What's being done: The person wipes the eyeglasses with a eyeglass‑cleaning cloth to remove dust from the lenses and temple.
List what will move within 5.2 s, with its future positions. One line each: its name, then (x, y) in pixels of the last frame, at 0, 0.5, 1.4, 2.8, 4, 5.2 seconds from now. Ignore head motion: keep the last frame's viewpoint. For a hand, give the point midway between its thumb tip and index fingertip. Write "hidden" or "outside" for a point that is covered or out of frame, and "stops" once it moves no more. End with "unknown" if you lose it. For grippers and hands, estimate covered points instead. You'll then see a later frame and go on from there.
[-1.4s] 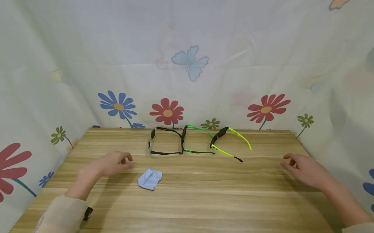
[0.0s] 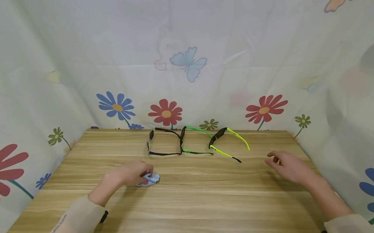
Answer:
light blue cleaning cloth: (150, 179) (150, 177) (159, 168) (170, 170) (171, 169) (174, 168)
left hand: (153, 179) (155, 175) (165, 167) (174, 167) (176, 166) (178, 165)
right hand: (266, 158) (259, 157) (244, 158) (219, 152) (222, 154) (237, 142)

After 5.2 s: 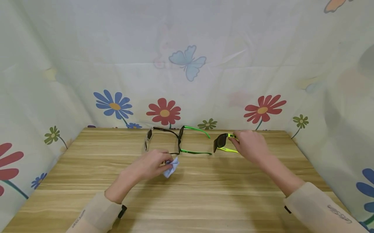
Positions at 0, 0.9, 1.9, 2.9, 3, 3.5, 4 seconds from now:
light blue cleaning cloth: (172, 168) (174, 163) (176, 163) (187, 161) (187, 161) (192, 162) (193, 162)
black sunglasses with neon yellow temples: (223, 142) (211, 157) (208, 162) (197, 160) (197, 160) (197, 159) (199, 157)
left hand: (176, 165) (178, 161) (179, 161) (189, 161) (190, 161) (194, 163) (195, 159)
right hand: (235, 142) (222, 149) (221, 158) (211, 162) (211, 162) (207, 162) (206, 162)

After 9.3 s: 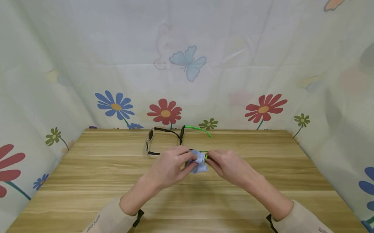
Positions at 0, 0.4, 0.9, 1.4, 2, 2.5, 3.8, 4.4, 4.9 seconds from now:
light blue cleaning cloth: (199, 162) (194, 161) (187, 159) (183, 156) (178, 155) (180, 155) (176, 154) (180, 155) (184, 156)
black sunglasses with neon yellow temples: (203, 155) (195, 152) (195, 154) stops
left hand: (200, 162) (195, 162) (188, 157) (185, 153) (181, 154) (182, 154) (180, 153) (183, 153) (186, 155)
right hand: (210, 162) (210, 158) (214, 158) (215, 156) (217, 154) (216, 155) (219, 153) (216, 154) (213, 155)

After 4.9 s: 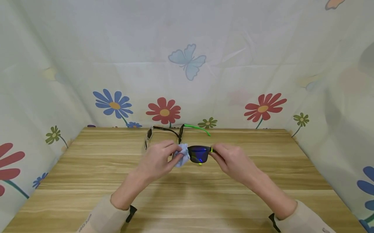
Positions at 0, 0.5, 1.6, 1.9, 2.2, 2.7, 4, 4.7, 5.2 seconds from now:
light blue cleaning cloth: (183, 155) (178, 155) (182, 156) (184, 160) (184, 166) (186, 175) (190, 175) (189, 175) (190, 170)
black sunglasses with neon yellow temples: (192, 153) (192, 152) (192, 158) (194, 161) (194, 164) (195, 168) (196, 167) (195, 166) (195, 164)
left hand: (185, 154) (182, 154) (185, 153) (188, 157) (189, 161) (191, 169) (191, 169) (190, 170) (193, 165)

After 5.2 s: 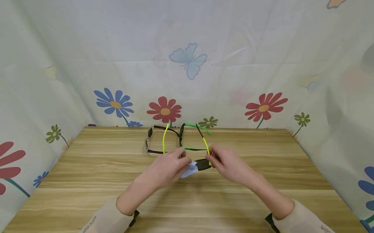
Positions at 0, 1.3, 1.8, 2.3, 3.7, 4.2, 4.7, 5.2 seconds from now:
light blue cleaning cloth: (190, 170) (193, 166) (194, 167) (192, 165) (194, 165) (195, 163) (195, 168) (194, 167)
black sunglasses with neon yellow temples: (195, 163) (188, 160) (186, 160) (187, 161) stops
right hand: (209, 158) (203, 160) (201, 160) (202, 160) (204, 159) (202, 159) (202, 159) (206, 159)

